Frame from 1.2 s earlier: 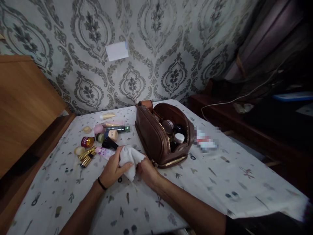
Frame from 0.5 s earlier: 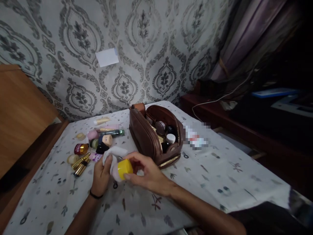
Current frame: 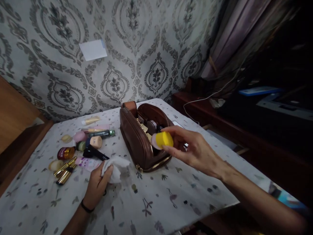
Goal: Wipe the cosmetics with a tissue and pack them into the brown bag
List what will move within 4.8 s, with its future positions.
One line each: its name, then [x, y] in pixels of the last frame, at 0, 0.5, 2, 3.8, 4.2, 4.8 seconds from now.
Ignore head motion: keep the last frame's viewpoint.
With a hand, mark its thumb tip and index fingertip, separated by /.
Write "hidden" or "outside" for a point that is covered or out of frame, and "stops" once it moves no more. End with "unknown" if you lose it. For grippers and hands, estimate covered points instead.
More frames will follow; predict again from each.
white tissue: [115, 168] [118, 170] [123, 175] [122, 173] [117, 175] [63, 158]
small jar with yellow lid: [162, 140] [159, 146] hidden hidden hidden hidden
left hand: [112, 165]/[114, 170] [116, 166]/[116, 171] [120, 173]/[120, 168] [120, 171]/[114, 178] [119, 173]/[113, 180] [46, 156]/[66, 156]
right hand: [163, 145]/[160, 133] [162, 151]/[151, 145] [150, 144]/[150, 144] unknown

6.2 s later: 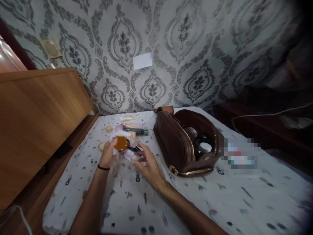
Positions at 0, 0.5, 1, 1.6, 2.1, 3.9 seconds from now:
dark red jar with gold lid: hidden [143, 154] [136, 158] [137, 157] [135, 156] [146, 150]
right hand: [133, 159]/[136, 143] [134, 158]/[139, 147] [136, 158]/[136, 150] [133, 161]/[134, 153] [135, 159]/[134, 151] [151, 145]/[146, 142]

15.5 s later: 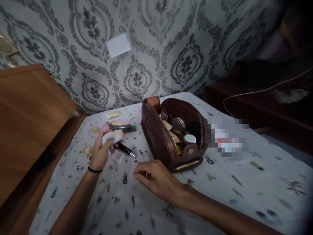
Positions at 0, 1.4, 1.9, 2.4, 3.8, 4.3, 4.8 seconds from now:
white tissue: [112, 137] [111, 152] [112, 167] [115, 186] hidden [114, 165] [115, 164]
dark red jar with gold lid: [168, 141] [168, 141] [168, 141] hidden hidden hidden [169, 117]
dark green bottle: [123, 129] [119, 158] [120, 172] [119, 178] hidden [119, 172] [121, 170]
left hand: [116, 138]/[113, 131] [120, 147]/[117, 139] unknown
right hand: [136, 175]/[135, 182] [128, 182]/[132, 150] [131, 179]/[133, 168] [126, 198]/[124, 174] [167, 142]/[164, 143] unknown

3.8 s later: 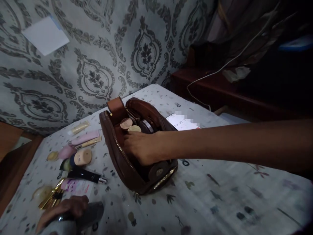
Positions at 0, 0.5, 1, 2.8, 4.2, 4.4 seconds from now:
white tissue: hidden [59, 227] outside outside outside [80, 221]
dark red jar with gold lid: hidden hidden [126, 129] [135, 135] stops
dark green bottle: hidden [83, 215] [81, 218] outside outside outside

